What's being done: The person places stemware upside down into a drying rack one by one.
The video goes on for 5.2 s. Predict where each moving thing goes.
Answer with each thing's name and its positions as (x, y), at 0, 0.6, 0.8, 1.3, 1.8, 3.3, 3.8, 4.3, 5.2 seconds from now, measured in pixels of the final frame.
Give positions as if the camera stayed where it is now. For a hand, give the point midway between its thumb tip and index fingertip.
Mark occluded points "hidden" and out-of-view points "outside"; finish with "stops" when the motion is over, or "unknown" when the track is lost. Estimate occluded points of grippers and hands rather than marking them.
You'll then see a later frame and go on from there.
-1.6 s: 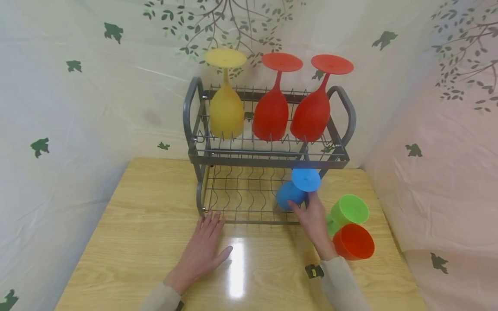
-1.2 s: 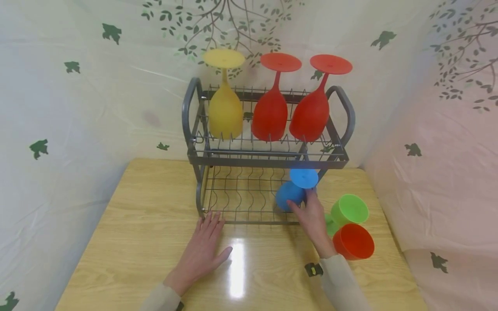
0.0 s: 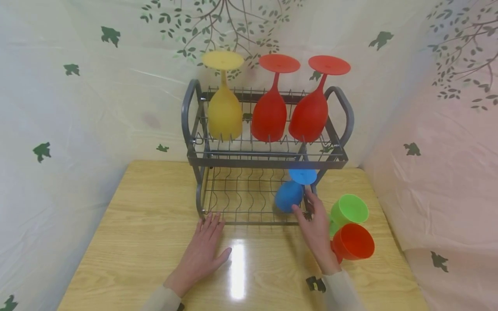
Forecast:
red plastic wine glass: (348, 244) (348, 244) (348, 244) (348, 244) (348, 244) (348, 244) (351, 245) (350, 247) (323, 236)
right hand: (300, 198) (316, 206) (328, 208) (358, 218) (375, 225) (359, 245) (357, 247) (357, 248) (335, 238)

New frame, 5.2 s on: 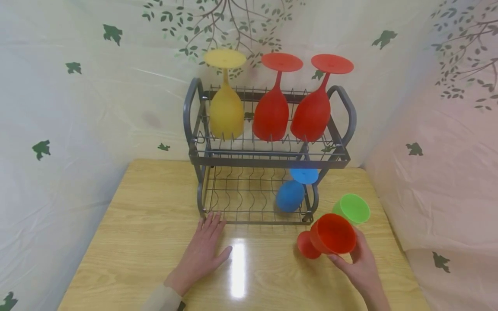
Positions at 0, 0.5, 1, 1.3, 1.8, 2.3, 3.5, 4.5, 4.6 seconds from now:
red plastic wine glass: (328, 237) (312, 232) (292, 231) (281, 232) (271, 232) (261, 232) (253, 235) stops
left hand: (229, 232) (229, 232) (228, 230) (227, 227) (223, 224) (218, 220) (233, 224) (239, 230) (238, 229)
right hand: (336, 238) (319, 230) (298, 228) (286, 228) (273, 229) (261, 232) (244, 236) (241, 238) (241, 238)

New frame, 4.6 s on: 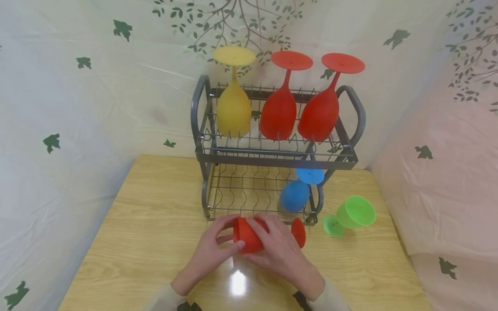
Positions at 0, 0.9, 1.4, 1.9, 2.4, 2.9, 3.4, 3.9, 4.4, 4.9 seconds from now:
red plastic wine glass: (255, 235) (249, 227) (246, 224) (244, 220) (248, 216) (255, 216) (258, 214) (260, 212) (265, 204) (268, 198)
left hand: (243, 228) (228, 221) (223, 218) (219, 215) (223, 212) (231, 212) (234, 211) (232, 211) (231, 219) (235, 227)
right hand: (246, 237) (277, 230) (294, 219) (292, 219) (280, 218) (271, 218) (268, 216) (269, 213) (273, 203) (271, 198)

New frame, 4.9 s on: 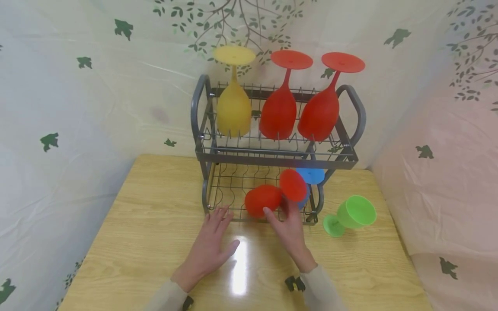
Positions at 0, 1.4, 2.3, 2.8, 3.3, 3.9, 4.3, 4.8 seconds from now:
right hand: (272, 197) (264, 191) (268, 195) (284, 206) (316, 209) (353, 212) (369, 213) (371, 214)

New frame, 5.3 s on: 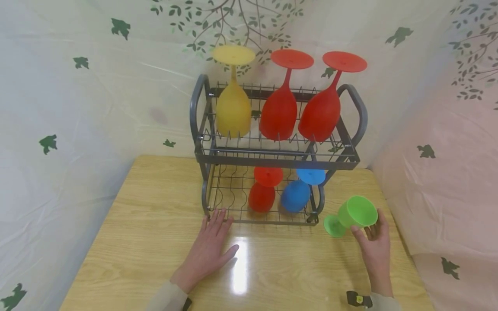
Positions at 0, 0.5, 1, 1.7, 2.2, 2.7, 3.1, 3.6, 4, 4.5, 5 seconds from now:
green plastic wine glass: (352, 214) (352, 214) (353, 214) (359, 216) (362, 218) (359, 220) (344, 223) (320, 223) (294, 223) (274, 224) (260, 228)
right hand: (367, 218) (361, 219) (359, 219) (364, 220) (367, 221) (363, 226) (350, 227) (325, 226) (298, 225) (278, 226) (262, 229)

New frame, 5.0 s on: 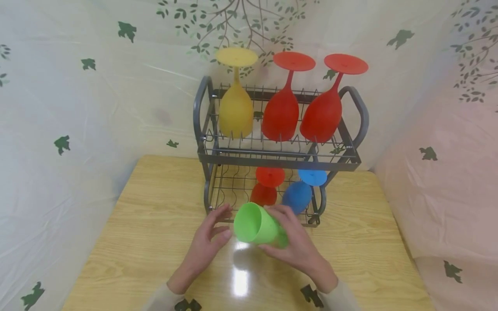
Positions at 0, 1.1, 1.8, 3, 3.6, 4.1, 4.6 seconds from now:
green plastic wine glass: (261, 226) (255, 229) (249, 225) (246, 218) stops
left hand: (231, 217) (240, 226) (226, 221) (221, 212) (223, 210) (227, 213) (226, 219)
right hand: (263, 229) (253, 233) (291, 219) (278, 220) (266, 217) (261, 214) (257, 213)

